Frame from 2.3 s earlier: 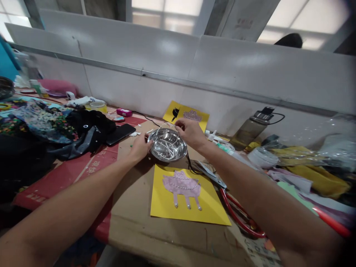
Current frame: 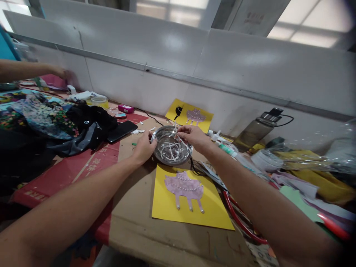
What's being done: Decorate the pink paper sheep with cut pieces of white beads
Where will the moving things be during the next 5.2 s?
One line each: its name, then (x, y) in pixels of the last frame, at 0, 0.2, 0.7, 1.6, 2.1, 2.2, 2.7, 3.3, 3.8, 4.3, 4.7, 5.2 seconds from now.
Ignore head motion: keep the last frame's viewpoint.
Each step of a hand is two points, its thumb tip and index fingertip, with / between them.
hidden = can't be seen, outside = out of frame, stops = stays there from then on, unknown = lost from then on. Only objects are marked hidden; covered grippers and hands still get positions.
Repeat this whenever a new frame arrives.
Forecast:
string of white beads: (175, 141) (176, 141) (176, 141) (169, 146) (169, 149) (169, 149) (174, 135) (173, 138) (173, 140) (169, 141) (175, 144) (185, 147)
left hand: (155, 140)/(155, 138) (155, 140)/(155, 138) (155, 140)/(155, 138) (156, 139)/(155, 138) (156, 140)/(155, 138) (156, 140)/(155, 138) (156, 139)/(155, 138) (156, 140)/(155, 138) (156, 140)/(155, 138) (157, 129)/(159, 130) (172, 141)/(170, 148) (175, 142)/(172, 151)
right hand: (178, 134)/(177, 133) (178, 135)/(178, 133) (177, 136)/(176, 135) (176, 140)/(172, 139) (176, 145)/(173, 146) (176, 146)/(173, 146) (180, 132)/(179, 132) (178, 133)/(179, 131) (176, 132)/(177, 131) (175, 140)/(173, 134) (181, 145)/(176, 140) (202, 151)/(198, 148)

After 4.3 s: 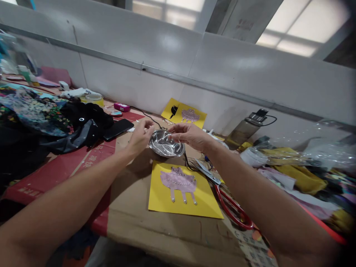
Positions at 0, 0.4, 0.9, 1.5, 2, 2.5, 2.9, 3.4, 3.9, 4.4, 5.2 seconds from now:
string of white beads: (165, 139) (171, 141) (180, 143) (183, 156) (183, 159) (184, 164) (184, 164) (182, 166) (179, 168) (174, 170) (177, 171)
left hand: (153, 127)/(155, 128) (168, 138)/(166, 145) (170, 138)/(168, 148) (178, 153)/(177, 162) (176, 150)/(178, 163) (189, 171)/(190, 166) (190, 167)/(185, 167) (194, 169)/(186, 168) (193, 166)/(186, 164) (193, 167)/(186, 164) (193, 169)/(187, 165)
right hand: (170, 137)/(169, 132) (176, 142)/(172, 137) (195, 148)/(192, 145) (205, 152)/(205, 149) (204, 154)/(204, 149) (187, 168)/(189, 157) (190, 165)/(192, 157) (190, 166)/(191, 160) (192, 163)/(189, 164) (191, 165)/(189, 165) (191, 167)/(193, 168)

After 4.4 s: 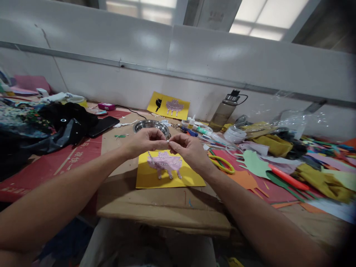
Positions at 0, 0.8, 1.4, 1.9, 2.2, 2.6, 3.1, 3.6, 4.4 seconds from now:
string of white beads: (155, 151) (157, 151) (165, 143) stops

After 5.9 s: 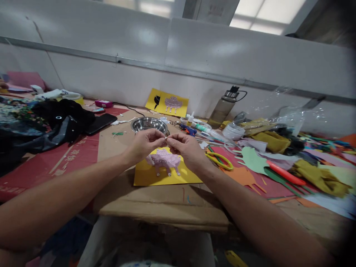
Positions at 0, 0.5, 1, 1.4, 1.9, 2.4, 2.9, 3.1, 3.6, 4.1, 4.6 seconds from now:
string of white beads: (164, 139) (165, 140) (165, 140) (166, 142) (164, 141) (156, 150) (153, 146) (145, 143) (144, 146) (147, 145) (148, 150)
left hand: (166, 140)/(165, 141) (166, 141)/(167, 142) (167, 141)/(167, 143) (168, 143)/(168, 143) (167, 140)/(166, 142) (167, 139)/(166, 143) (160, 128)/(157, 129) (152, 115)/(149, 116) (151, 122)/(150, 124) (156, 127)/(156, 126) (164, 138)/(162, 138)
right hand: (166, 140)/(166, 142) (166, 140)/(167, 143) (166, 141)/(168, 143) (168, 143)/(170, 144) (166, 140)/(166, 143) (167, 140)/(168, 141) (167, 148)/(167, 149) (167, 155)/(164, 156) (159, 156)/(156, 157) (160, 157)/(156, 157) (170, 137)/(170, 139)

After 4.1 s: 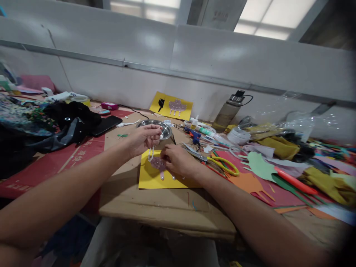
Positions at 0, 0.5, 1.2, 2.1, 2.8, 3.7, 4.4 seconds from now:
string of white beads: (153, 148) (153, 153) (161, 149) (156, 153) (156, 153) (156, 154) (169, 144)
left hand: (162, 130)/(162, 129) (170, 141)/(167, 141) (172, 147)/(169, 147) (173, 143)/(171, 146) stops
right hand: (165, 160)/(161, 160) (175, 140)/(175, 143) (173, 145)/(171, 149) (175, 144)/(171, 144) (175, 142)/(173, 144) (175, 142)/(173, 141) (174, 144)/(174, 144)

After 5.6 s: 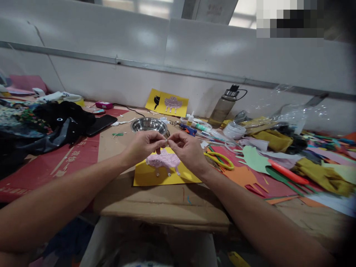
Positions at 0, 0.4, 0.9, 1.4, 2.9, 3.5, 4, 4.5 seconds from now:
left hand: (167, 142)/(166, 146) (167, 143)/(165, 146) (166, 142)/(166, 143) (167, 142)/(168, 144) (110, 128)/(103, 118) (111, 126)/(100, 115) unknown

